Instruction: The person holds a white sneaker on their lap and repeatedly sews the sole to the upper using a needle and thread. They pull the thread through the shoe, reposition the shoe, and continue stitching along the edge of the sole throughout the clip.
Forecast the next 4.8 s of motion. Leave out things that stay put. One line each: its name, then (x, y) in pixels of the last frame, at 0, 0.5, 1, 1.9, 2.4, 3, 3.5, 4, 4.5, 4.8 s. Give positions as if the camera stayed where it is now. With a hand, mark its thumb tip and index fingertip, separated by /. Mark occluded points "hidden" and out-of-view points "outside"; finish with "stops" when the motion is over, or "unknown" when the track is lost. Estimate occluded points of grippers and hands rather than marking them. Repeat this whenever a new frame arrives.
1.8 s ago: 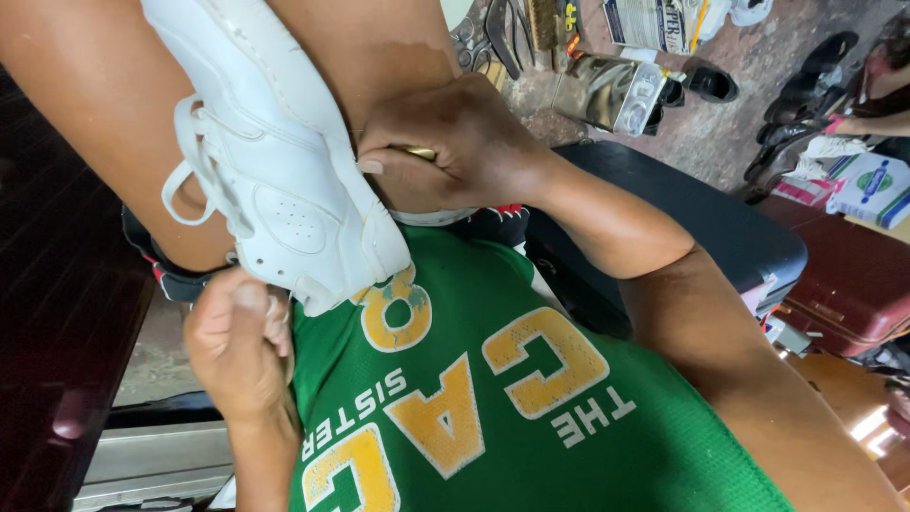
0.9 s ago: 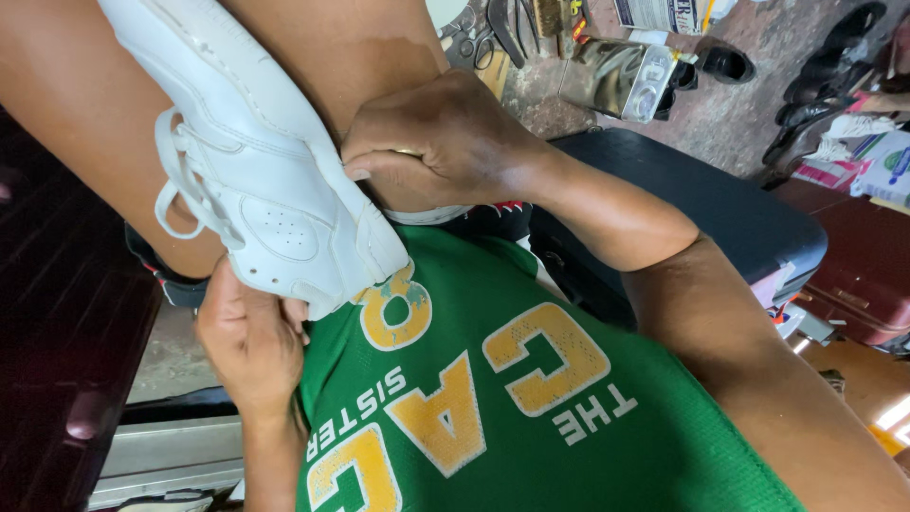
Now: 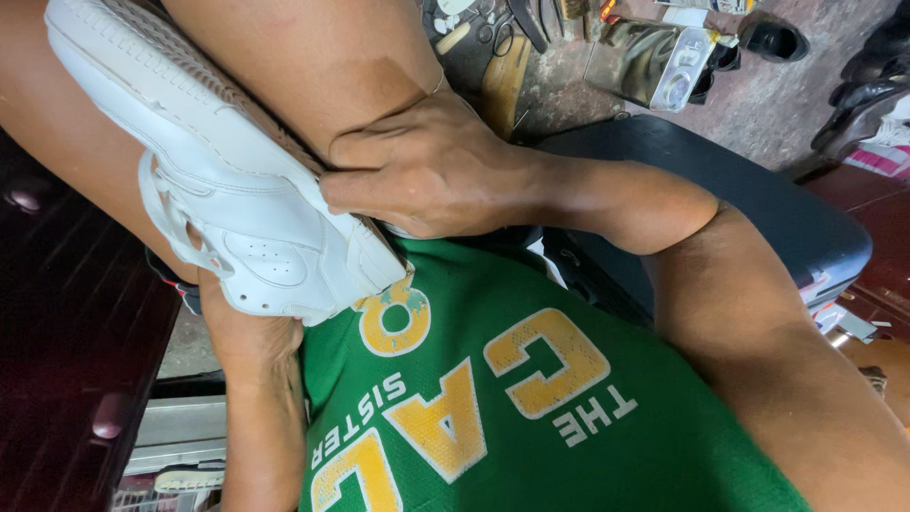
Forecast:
white sneaker: (232, 174) (242, 171) (271, 157) (227, 137) (230, 147) (156, 161) (194, 208) (227, 215) (237, 161) (253, 147)
wooden-handled stitching awl: hidden hidden (392, 166) (459, 154) (425, 169) (411, 204) hidden hidden hidden hidden
white sewing thread: (427, 94) (429, 87) (376, 143) (373, 145) (283, 220) (349, 123) (328, 193) (377, 158) (376, 128) (380, 177)
left hand: (272, 235)/(242, 200) (296, 240)/(298, 235) (305, 239)/(309, 240) (392, 240)/(357, 216) (282, 232)/(251, 210) (275, 248)/(245, 174) (360, 282)/(248, 168) (365, 283)/(284, 170) (381, 237)/(291, 139) (333, 263)/(304, 233)
right hand: (358, 208)/(348, 199) (385, 209)/(367, 185) (379, 190)/(426, 147) (419, 182)/(486, 140) (376, 203)/(352, 167) (404, 246)/(404, 242) (383, 179)/(369, 155) (543, 24)/(522, 3) (412, 214)/(383, 167) (419, 190)/(374, 145)

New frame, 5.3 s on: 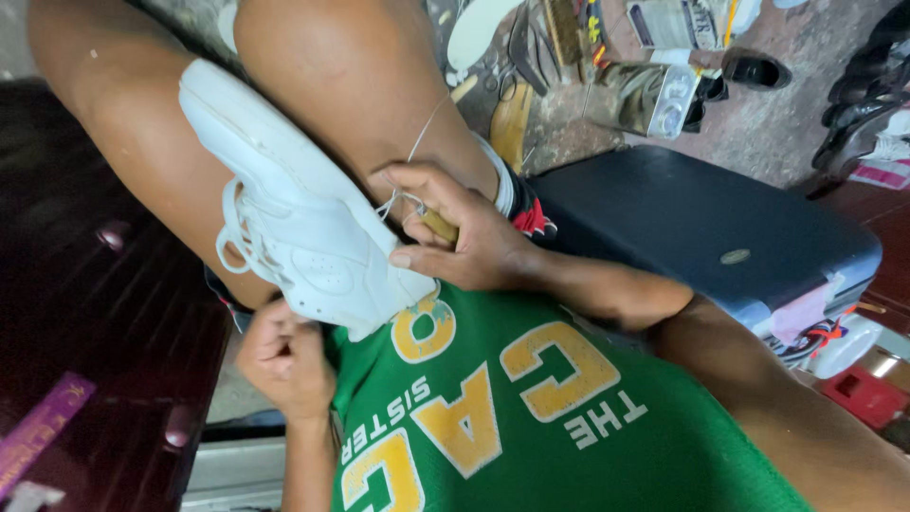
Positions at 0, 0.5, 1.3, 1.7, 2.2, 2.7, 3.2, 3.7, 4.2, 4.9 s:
white sneaker: (303, 210) (319, 224) (337, 234) (333, 231) (330, 232) (328, 229) (329, 231) (336, 230) (334, 229) (295, 227)
wooden-handled stitching awl: (434, 222) (426, 225) (422, 226) (420, 225) (417, 225) (417, 227) (420, 226) (424, 223) (425, 227) (441, 193)
white sewing thread: (394, 199) (408, 203) (381, 225) (380, 223) (374, 225) (373, 229) (378, 225) (394, 211) (397, 218) (387, 216)
left hand: (301, 310)/(311, 299) (336, 286)/(339, 276) (345, 300)/(349, 284) (344, 294)/(349, 293) (349, 309)/(350, 295) (304, 306)/(310, 332) (288, 335)/(296, 372) (276, 364)/(278, 368) (350, 305)/(359, 297) (325, 288)/(320, 280)
right hand: (400, 264)/(377, 185) (388, 274)/(372, 200) (384, 261)/(379, 194) (384, 262)/(376, 194) (381, 259)/(375, 197) (381, 260)/(372, 196) (381, 250)/(373, 192) (390, 254)/(381, 200) (391, 257)/(378, 200) (399, 262)/(370, 198)

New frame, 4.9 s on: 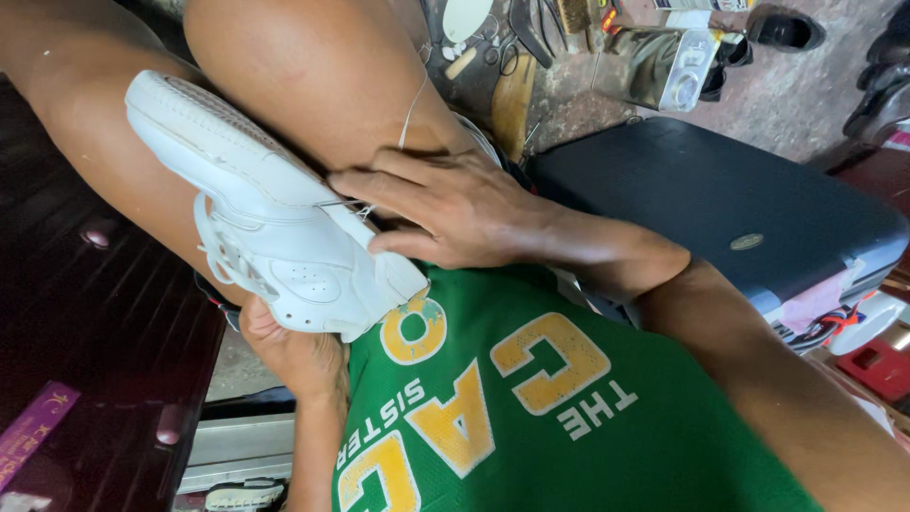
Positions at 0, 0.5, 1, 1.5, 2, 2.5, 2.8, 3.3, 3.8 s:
white sneaker: (270, 213) (270, 214) (284, 226) (268, 191) (245, 209) (252, 213) (249, 214) (261, 193) (274, 196)
wooden-handled stitching awl: (425, 180) (438, 145) (403, 197) (393, 159) (448, 227) (326, 287) (331, 288) (368, 227) (361, 217)
white sewing thread: (363, 206) (412, 172) (439, 125) (423, 127) stops
left hand: (308, 277)/(302, 268) (329, 284)/(331, 274) (348, 294)/(313, 259) (368, 293)/(346, 260) (262, 319)/(272, 239) (275, 325)/(286, 241) (281, 320)/(283, 234) (328, 284)/(282, 230) (364, 278)/(333, 247)
right hand: (382, 253)/(349, 184) (414, 170)/(423, 184) (353, 209)/(388, 212) (368, 182)/(386, 190) (400, 227)/(368, 206) (364, 282)/(312, 278) (367, 277)/(313, 270) (395, 223)/(359, 213) (387, 215)/(373, 209)

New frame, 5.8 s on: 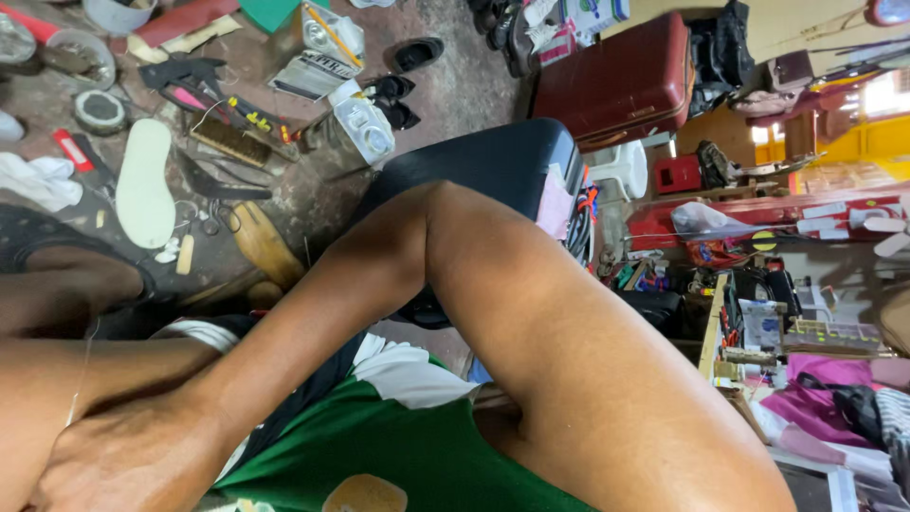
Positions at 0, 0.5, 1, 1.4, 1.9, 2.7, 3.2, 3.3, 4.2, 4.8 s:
white sneaker: hidden hidden outside outside (3, 397) outside outside outside outside outside
wooden-handled stitching awl: hidden hidden (76, 459) hidden hidden hidden (84, 364) (75, 382) hidden hidden
white sewing thread: (80, 377) (80, 377) outside outside outside hidden hidden hidden (49, 474) (72, 465)
right hand: outside outside outside (65, 349)/(75, 359) (107, 328)/(50, 343) (52, 386)/(66, 388) (56, 413)/(61, 415) (47, 437)/(54, 432) outside outside

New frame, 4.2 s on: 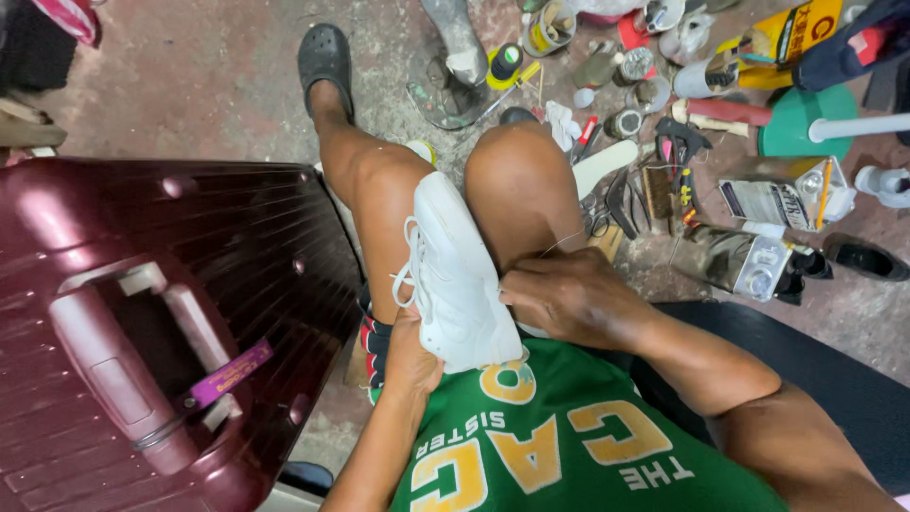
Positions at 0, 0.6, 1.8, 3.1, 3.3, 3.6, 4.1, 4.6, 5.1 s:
white sneaker: (459, 277) (460, 279) (473, 258) (466, 243) (470, 246) (459, 252) (452, 272) (460, 257) (467, 251)
wooden-handled stitching awl: hidden hidden (539, 268) (568, 268) (570, 274) (598, 271) (564, 294) (552, 259) hidden
white sewing thread: (562, 242) (554, 248) hidden (537, 258) (540, 270) (532, 269) (511, 291) (516, 276) (542, 230)
left hand: (457, 304)/(447, 261) (462, 297)/(465, 267) (454, 301)/(464, 299) (547, 277)/(542, 272) (541, 283)/(539, 275) (515, 301)/(518, 277) (475, 296)/(482, 242) (535, 322)/(512, 232) (547, 319)/(524, 243)
right hand: (508, 306)/(512, 295) (508, 304)/(508, 298) (524, 289)/(554, 265) (561, 278)/(596, 269) (559, 287)/(582, 278) (569, 280)/(573, 261) (543, 311)/(539, 299) (543, 263)/(542, 248) (714, 194)/(697, 182)

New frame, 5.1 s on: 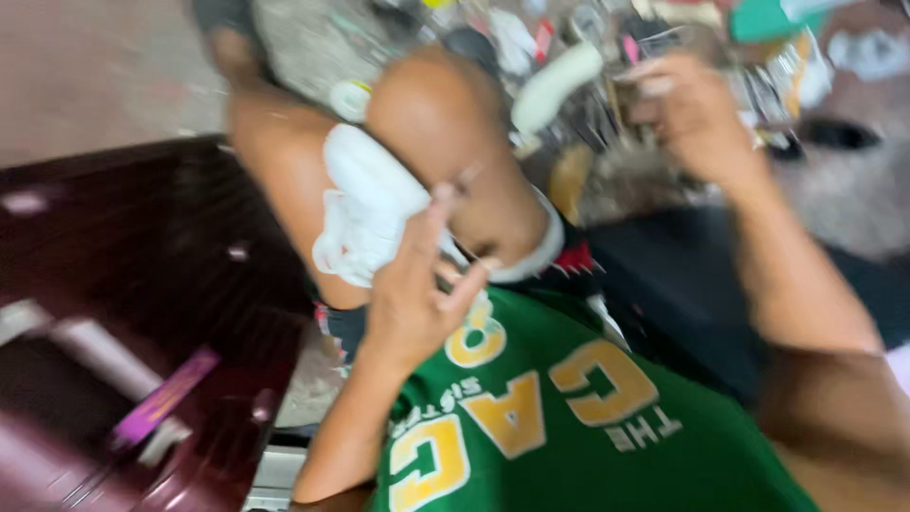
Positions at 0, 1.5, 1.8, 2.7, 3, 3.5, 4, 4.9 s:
white sneaker: (381, 213) (410, 233) (411, 228) (406, 232) (410, 232) (410, 227) (408, 222) (397, 224)
wooden-handled stitching awl: hidden (495, 226) (488, 221) (480, 226) (477, 227) (522, 199) (457, 255) (462, 238)
white sewing thread: (476, 171) (477, 224) (469, 208) (473, 208) (495, 186) (495, 182) (470, 169) (470, 169)
left hand: (486, 272)/(441, 194) (352, 332)/(353, 360) (392, 317)/(379, 297) (418, 270)/(417, 254) (412, 271)/(407, 256) (429, 281)/(425, 261) (427, 280)/(423, 263) (438, 287)/(428, 266)
right hand: (659, 98)/(640, 87) (454, 259)/(454, 205) (451, 249)/(450, 196) (497, 252)/(472, 161) (468, 251)/(467, 213) (516, 175)/(515, 190) (424, 259)/(449, 244) (434, 246)/(443, 243)

